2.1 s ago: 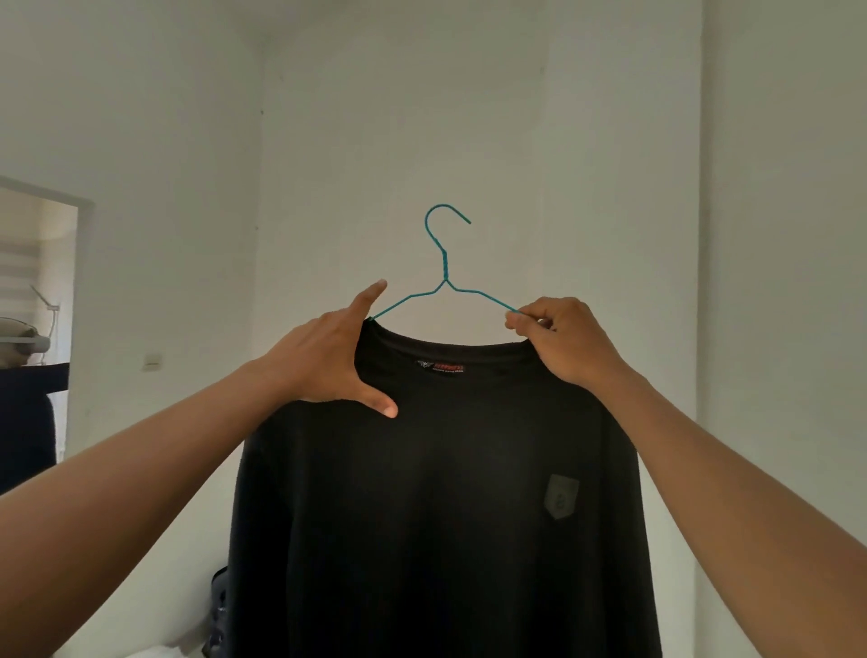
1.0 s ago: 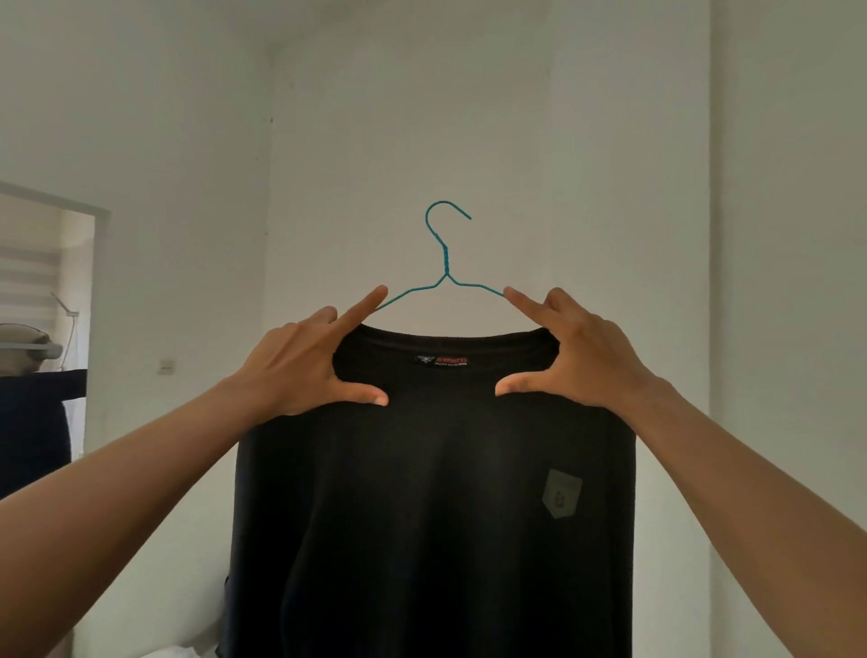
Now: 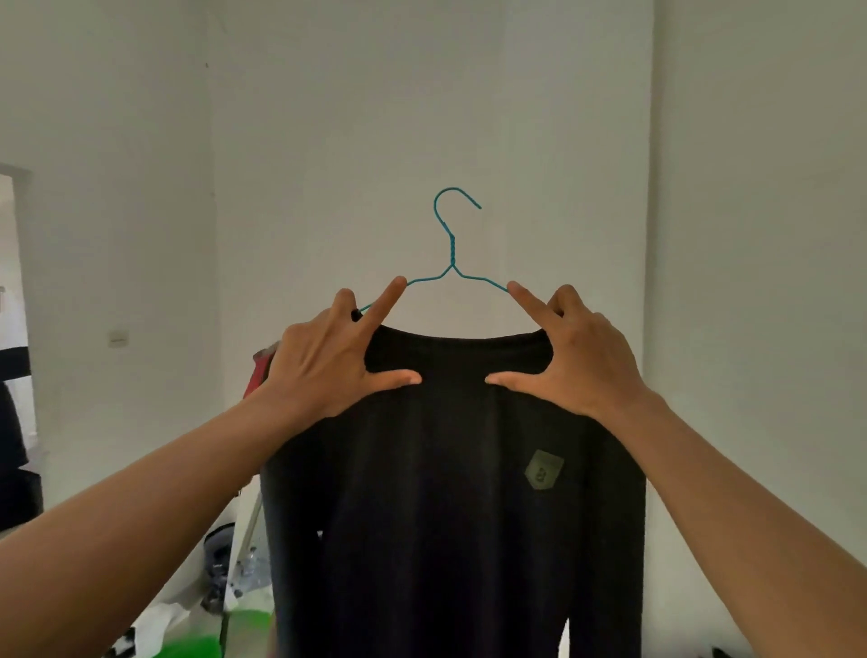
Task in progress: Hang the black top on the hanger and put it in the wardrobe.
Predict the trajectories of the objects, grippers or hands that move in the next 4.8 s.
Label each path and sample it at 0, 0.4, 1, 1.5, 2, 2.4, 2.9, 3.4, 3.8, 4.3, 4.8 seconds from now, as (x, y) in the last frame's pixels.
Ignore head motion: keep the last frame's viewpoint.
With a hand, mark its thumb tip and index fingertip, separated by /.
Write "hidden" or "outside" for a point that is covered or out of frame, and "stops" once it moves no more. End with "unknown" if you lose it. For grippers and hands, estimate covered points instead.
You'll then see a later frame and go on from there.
black top on a teal hanger: (450, 491) outside hidden hidden hidden hidden hidden hidden hidden hidden hidden
left hand: (419, 371)/(393, 271) (423, 463)/(395, 262) unknown
right hand: (489, 378)/(513, 282) (564, 499)/(630, 273) unknown

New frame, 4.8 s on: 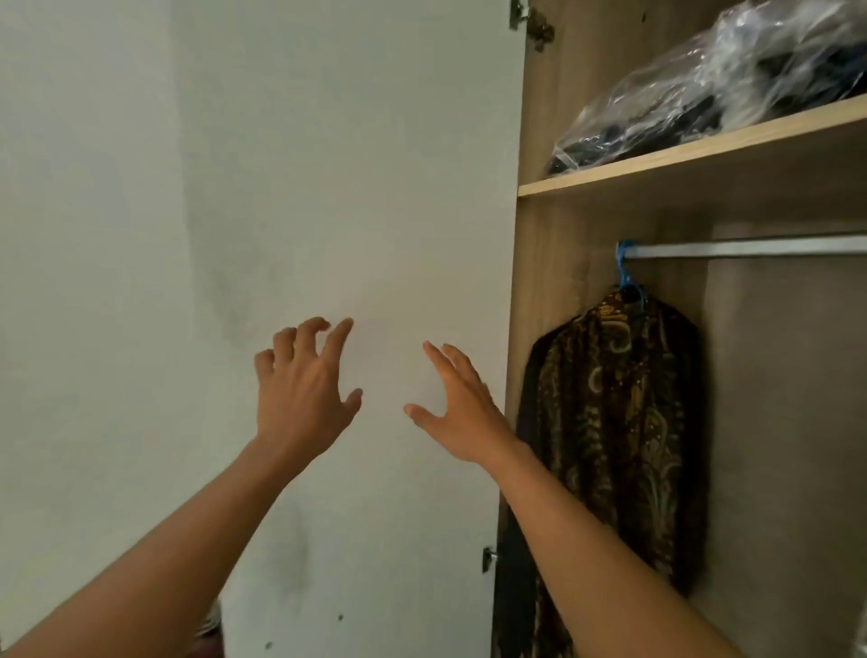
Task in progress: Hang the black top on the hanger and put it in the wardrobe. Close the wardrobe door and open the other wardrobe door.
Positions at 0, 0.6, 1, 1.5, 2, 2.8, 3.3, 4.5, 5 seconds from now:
white wardrobe door: (359, 339) (367, 340) (416, 425) (603, 462) (638, 467) outside stops
left hand: (359, 397)/(341, 325) (232, 448)/(188, 356) (367, 590)/(340, 469) outside/(708, 546) outside/(824, 546) unknown
right hand: (406, 402)/(429, 340) (311, 411)/(359, 351) (307, 325)/(387, 225) (703, 480)/(794, 251) outside unknown

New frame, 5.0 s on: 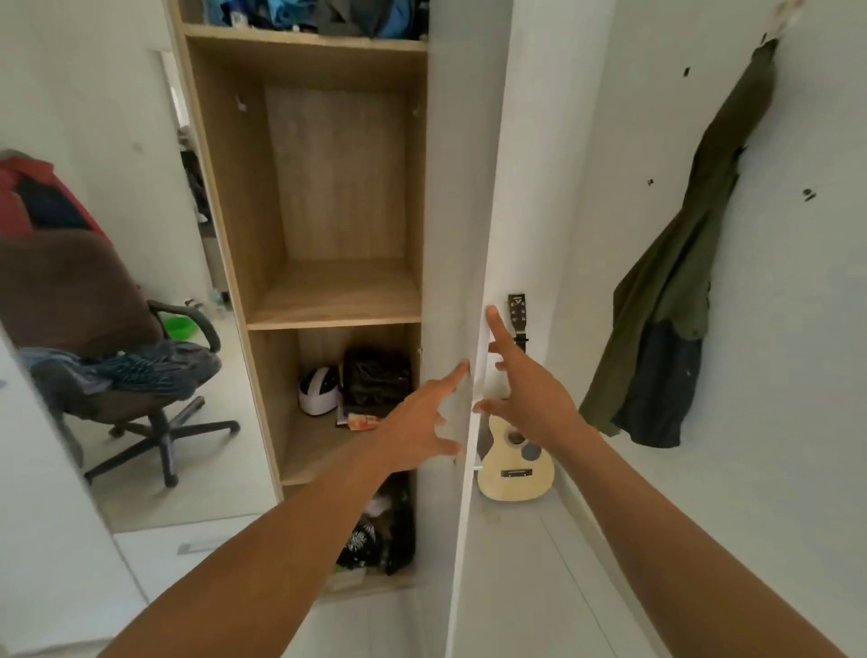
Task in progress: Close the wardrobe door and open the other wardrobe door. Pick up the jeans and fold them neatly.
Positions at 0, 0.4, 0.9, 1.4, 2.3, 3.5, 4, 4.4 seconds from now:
white wardrobe door: (454, 312) (518, 306) (514, 298) (514, 298) hidden hidden hidden hidden
left hand: (468, 448)/(468, 359) (549, 431)/(544, 348) (469, 438)/(462, 363) (129, 613)/(79, 559) unknown
right hand: (468, 404)/(491, 307) (540, 386)/(581, 300) (492, 406)/(506, 352) (162, 565)/(163, 501) outside outside outside outside

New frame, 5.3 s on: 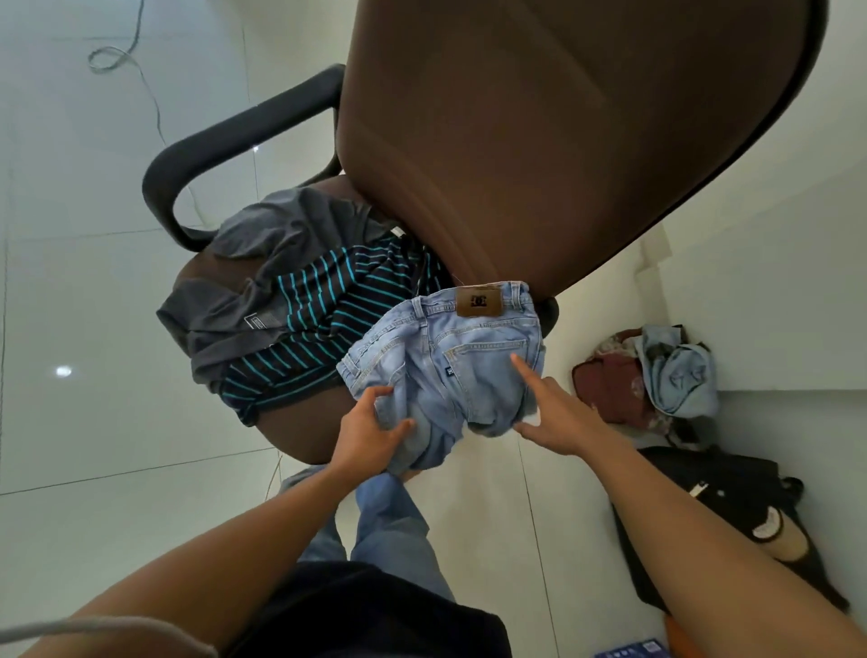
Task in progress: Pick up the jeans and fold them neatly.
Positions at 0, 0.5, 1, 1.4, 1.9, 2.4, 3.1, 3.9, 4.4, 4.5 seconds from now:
light blue jeans: (444, 369) (438, 373) (430, 371) (458, 362) (531, 438) hidden hidden hidden hidden hidden
left hand: (414, 417)/(392, 387) (395, 380)/(334, 360) (363, 353)/(349, 327) (377, 347)/(383, 339) (407, 352)/(465, 340) unknown
right hand: (508, 424)/(517, 350) (495, 337)/(509, 298) (493, 331)/(497, 300) (569, 328)/(589, 314) outside unknown

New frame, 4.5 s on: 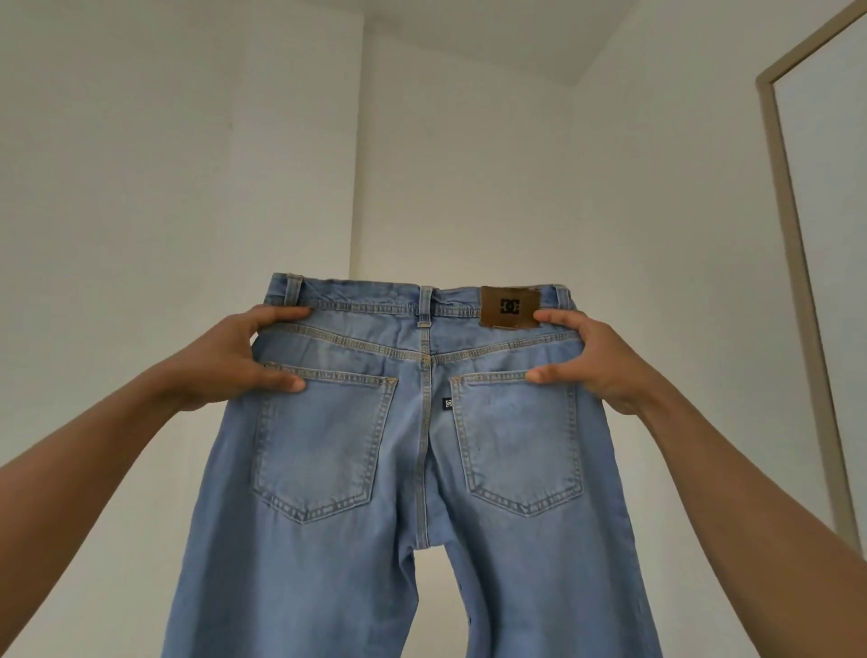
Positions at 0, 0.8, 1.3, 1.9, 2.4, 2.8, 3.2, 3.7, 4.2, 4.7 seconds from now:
light blue jeans: (423, 475) (468, 489) (481, 483) (488, 478) (475, 483) (482, 493) (497, 490) (500, 486) (473, 486) (472, 477)
left hand: (313, 386)/(314, 314) (444, 323)/(434, 278) (462, 292)/(475, 293) (483, 284)/(478, 249) (463, 295)/(437, 252) (512, 343)/(458, 247) (483, 331)/(444, 275) (454, 368)/(419, 343) (422, 352)/(448, 349) (448, 349)/(440, 286)
right hand: (528, 376)/(532, 316) (476, 309)/(461, 293) (486, 270)/(457, 293) (506, 262)/(462, 285) (498, 272)/(455, 285) (502, 301)/(500, 244) (527, 294)/(498, 281) (544, 318)/(537, 277) (541, 317)/(533, 281) (559, 350)/(561, 330)

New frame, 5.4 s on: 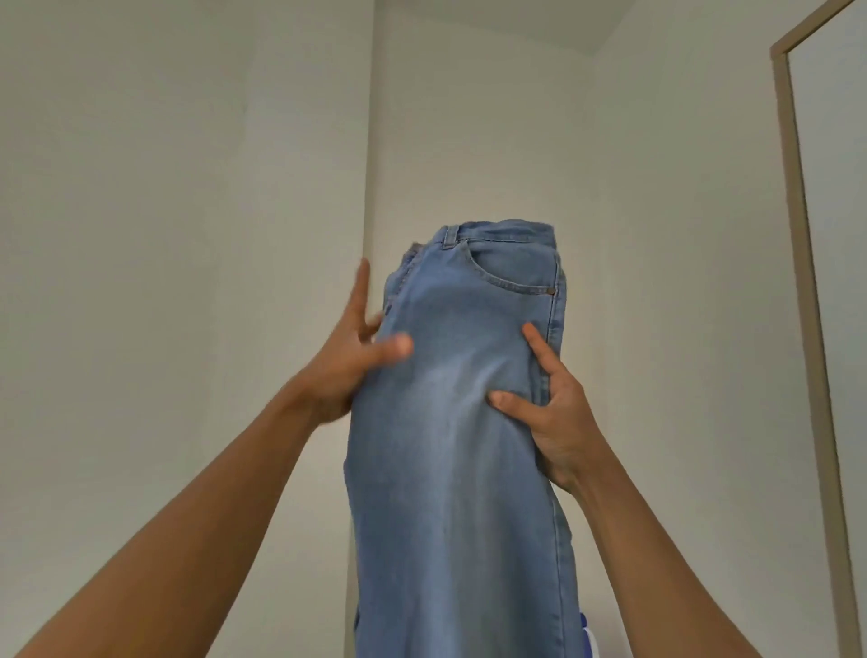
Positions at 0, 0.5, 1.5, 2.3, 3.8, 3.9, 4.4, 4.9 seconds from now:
light blue jeans: (458, 454) (453, 510) (456, 521) (457, 527) (437, 585) (432, 588) (432, 588) (424, 566)
left hand: (423, 339)/(372, 266) (430, 424)/(395, 342) (403, 413)/(382, 358) (386, 395)/(364, 350) (391, 436)/(381, 384) (395, 432)/(382, 384) (397, 426)/(374, 365) (392, 407)/(373, 352)
right hand: (487, 396)/(520, 325) (497, 393)/(526, 355) (512, 419)/(534, 368) (505, 414)/(524, 358) (495, 427)/(494, 394) (487, 430)/(489, 393) (481, 429)/(493, 374) (477, 407)/(490, 366)

